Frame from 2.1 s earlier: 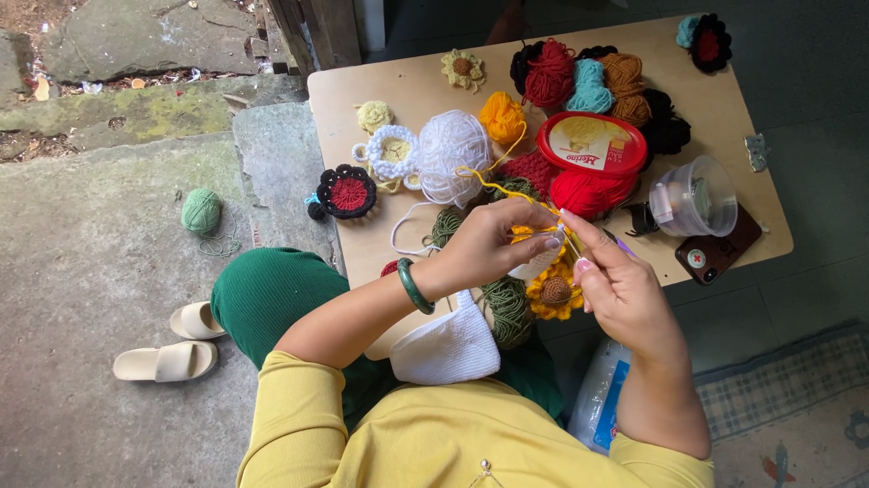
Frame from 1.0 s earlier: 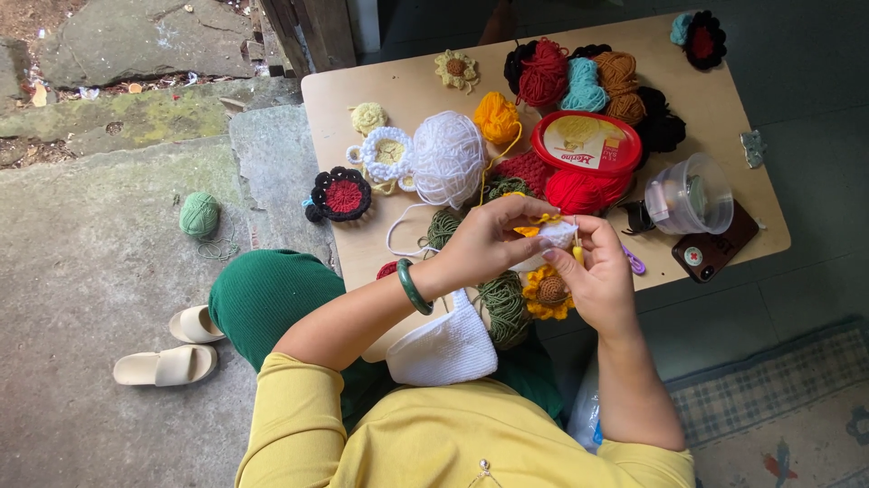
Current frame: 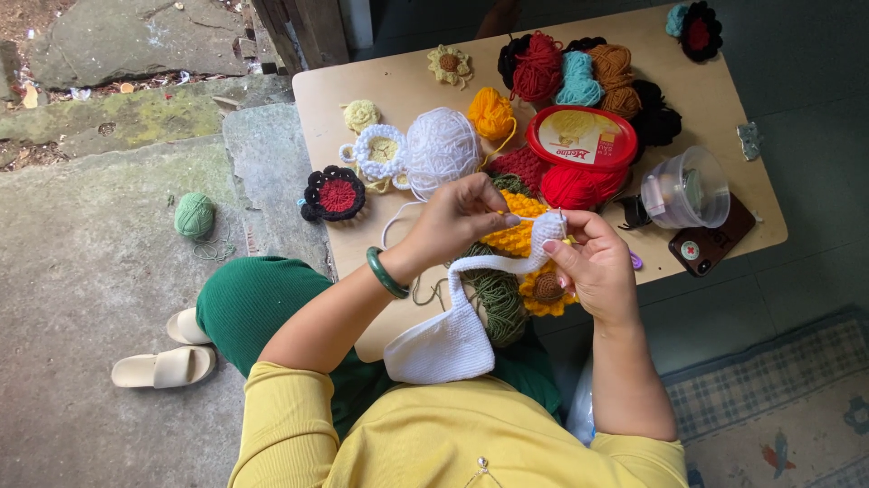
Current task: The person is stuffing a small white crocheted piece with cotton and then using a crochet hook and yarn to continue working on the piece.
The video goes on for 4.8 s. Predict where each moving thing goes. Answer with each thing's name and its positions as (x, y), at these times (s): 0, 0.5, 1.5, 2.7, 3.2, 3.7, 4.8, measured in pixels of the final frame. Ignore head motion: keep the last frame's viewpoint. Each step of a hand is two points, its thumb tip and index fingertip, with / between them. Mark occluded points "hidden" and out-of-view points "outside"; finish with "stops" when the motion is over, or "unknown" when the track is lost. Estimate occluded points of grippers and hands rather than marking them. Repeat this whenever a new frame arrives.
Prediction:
yellow-handled crochet hook: (569, 245) (564, 243) (564, 264) (558, 266) (556, 278) (556, 271) (555, 294)
left hand: (513, 222)/(504, 213) (519, 218)/(512, 195) (533, 270)/(536, 266) (531, 250)/(529, 269) (534, 261)/(529, 282) (532, 241)/(527, 268) (541, 280)/(530, 280)
right hand: (547, 242)/(555, 215) (543, 237)/(546, 210) (554, 271)/(551, 250) (557, 274)/(551, 256) (557, 288)/(547, 270) (559, 280)/(554, 261) (569, 309)/(550, 294)

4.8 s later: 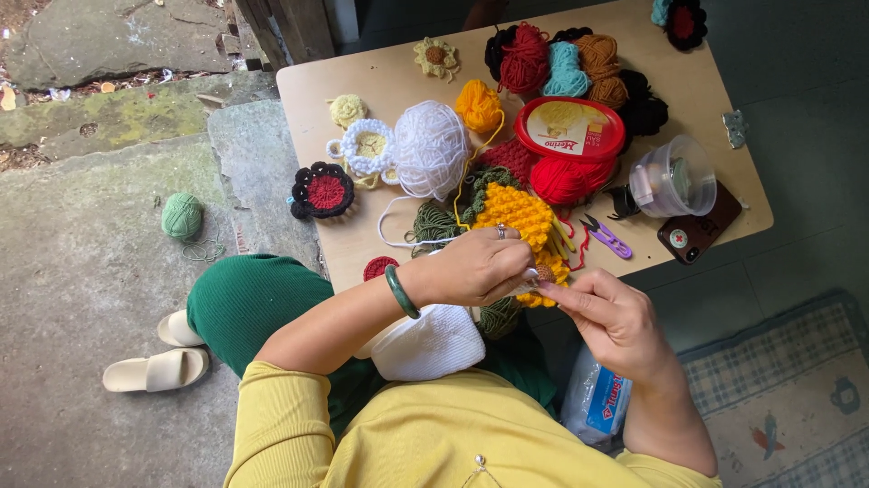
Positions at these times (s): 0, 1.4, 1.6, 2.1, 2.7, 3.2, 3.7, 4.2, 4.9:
yellow-handled crochet hook: (547, 287) (546, 268) (547, 267) (554, 268) (555, 262) (571, 254) (550, 258) stops
left hand: (533, 274)/(522, 274) (530, 253)/(515, 254) (530, 251)/(518, 253) (536, 255)/(530, 254) (495, 225)/(534, 179) (495, 205)/(502, 192) (519, 218)/(526, 203) (521, 234)/(523, 222) (523, 240)/(525, 229)
right hand: (562, 302)/(542, 287) (547, 278)/(541, 250) (547, 277)/(546, 247) (549, 277)/(549, 250) (550, 270)/(552, 246) (566, 261)/(570, 239) (541, 265)/(540, 242) stops

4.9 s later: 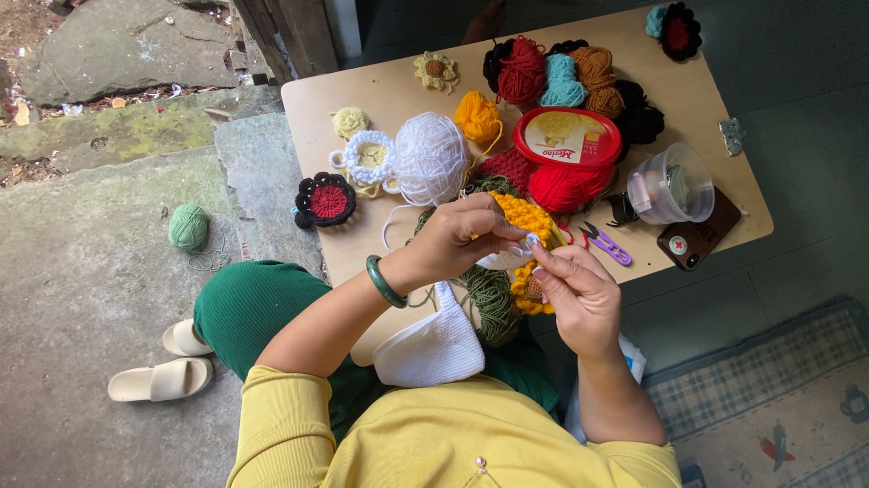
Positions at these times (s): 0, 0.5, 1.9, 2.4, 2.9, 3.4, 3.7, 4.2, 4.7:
yellow-handled crochet hook: (540, 263) (544, 264) (545, 267) (550, 268) (550, 265) (558, 283) (553, 284) (548, 274) (551, 275)
left hand: (520, 245)/(522, 234) (521, 247)/(527, 238) (532, 267)/(537, 243) (519, 257)/(534, 239) (513, 252)/(528, 236) (523, 268)/(536, 261) (528, 275)/(536, 261) (520, 252)/(526, 243) (501, 250)/(501, 247)
right hand: (538, 271)/(537, 248) (542, 269)/(542, 246) (547, 274)/(544, 248) (555, 276)/(560, 247) (558, 271)/(548, 258) (565, 293)/(553, 276) (551, 293)/(548, 262) stops

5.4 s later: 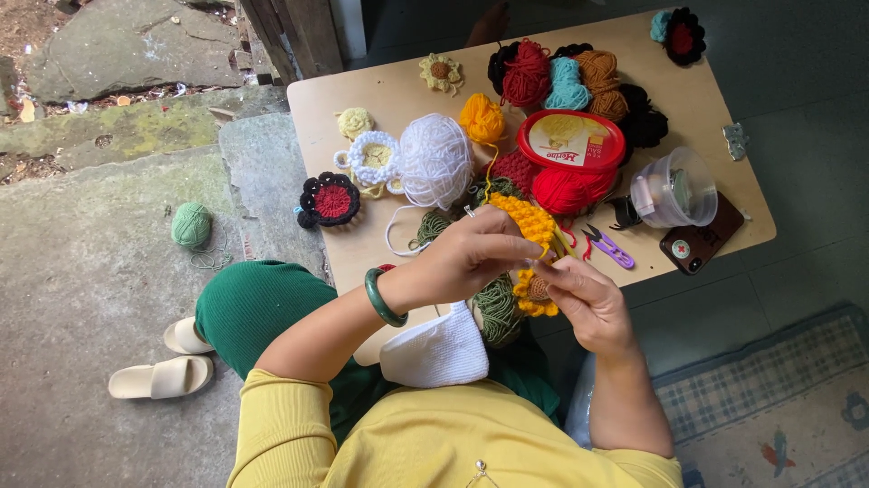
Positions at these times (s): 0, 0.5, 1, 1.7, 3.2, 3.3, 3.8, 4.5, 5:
yellow-handled crochet hook: (547, 279) (551, 281) (553, 280) (548, 266) (556, 276) (555, 277) (560, 277) (558, 289) (556, 254)
left hand: (525, 261)/(539, 251) (509, 247)/(551, 252) (541, 257)/(556, 232) (537, 254)/(538, 192) (522, 262)/(547, 211) (526, 266)/(553, 214) (527, 271)/(551, 217) (522, 272)/(554, 231) (530, 251)/(530, 187)
right hand: (552, 288)/(536, 266) (555, 285)/(548, 256) (561, 275)/(561, 237) (551, 271)/(554, 239) (570, 285)/(557, 282) (572, 288)/(557, 285) (573, 286)/(560, 274) (574, 299)/(560, 291) (560, 258)/(549, 233)

